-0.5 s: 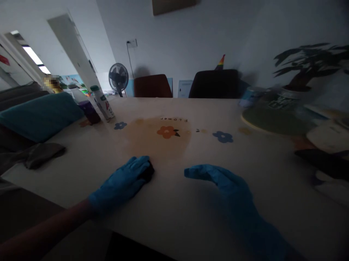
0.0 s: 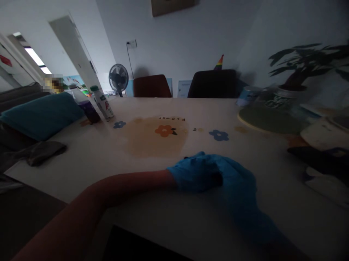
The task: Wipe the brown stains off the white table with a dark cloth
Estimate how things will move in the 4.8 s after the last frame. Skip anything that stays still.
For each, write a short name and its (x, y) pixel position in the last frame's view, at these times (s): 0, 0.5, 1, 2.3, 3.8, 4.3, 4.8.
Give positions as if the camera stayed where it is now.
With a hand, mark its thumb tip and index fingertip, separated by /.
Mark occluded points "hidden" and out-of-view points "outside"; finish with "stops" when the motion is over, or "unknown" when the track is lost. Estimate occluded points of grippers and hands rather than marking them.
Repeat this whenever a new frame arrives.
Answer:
small black cleaning cloth: (214, 178) (160, 159) (122, 146) (209, 151) (215, 140) (195, 138) hidden

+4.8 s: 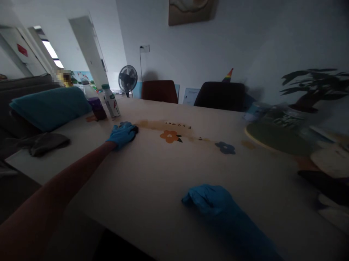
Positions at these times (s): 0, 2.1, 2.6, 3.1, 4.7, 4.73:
small black cleaning cloth: hidden (123, 121) (114, 123) (147, 135) (229, 169) (228, 170)
right hand: (192, 198)/(192, 212) (192, 190)/(186, 202) (191, 193)/(186, 209) (188, 193)/(184, 202) unknown

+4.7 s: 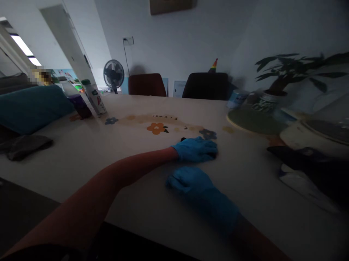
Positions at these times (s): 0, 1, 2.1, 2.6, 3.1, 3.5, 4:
small black cleaning cloth: (211, 154) (132, 138) (174, 150) (191, 156) (207, 161) (208, 153) hidden
left hand: (212, 157)/(217, 153) (131, 142)/(136, 136) (173, 151)/(178, 150) unknown

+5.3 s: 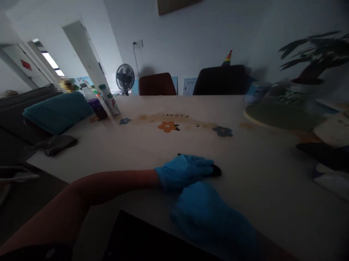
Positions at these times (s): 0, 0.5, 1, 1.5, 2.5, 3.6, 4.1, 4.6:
small black cleaning cloth: (214, 171) (138, 129) hidden hidden hidden hidden (133, 123) (154, 127)
left hand: (203, 179)/(216, 172) (133, 130)/(140, 127) unknown

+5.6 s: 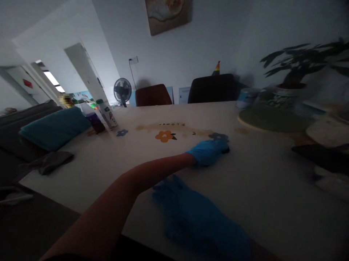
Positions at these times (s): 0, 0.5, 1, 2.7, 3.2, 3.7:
small black cleaning cloth: (225, 149) (208, 137) (196, 129) hidden (135, 123) (160, 123)
left hand: (220, 151)/(228, 151) (238, 146)/(243, 142) (192, 130)/(197, 125) unknown

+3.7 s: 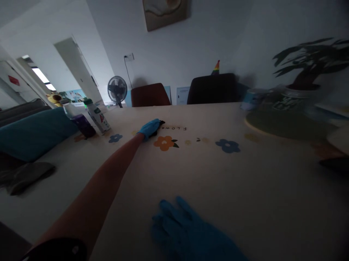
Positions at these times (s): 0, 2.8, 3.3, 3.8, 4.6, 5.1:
small black cleaning cloth: (158, 126) hidden (190, 145) (175, 145) (156, 145) (171, 134)
right hand: (161, 253)/(147, 232) (217, 160)/(223, 131) (187, 126)/(181, 131) unknown

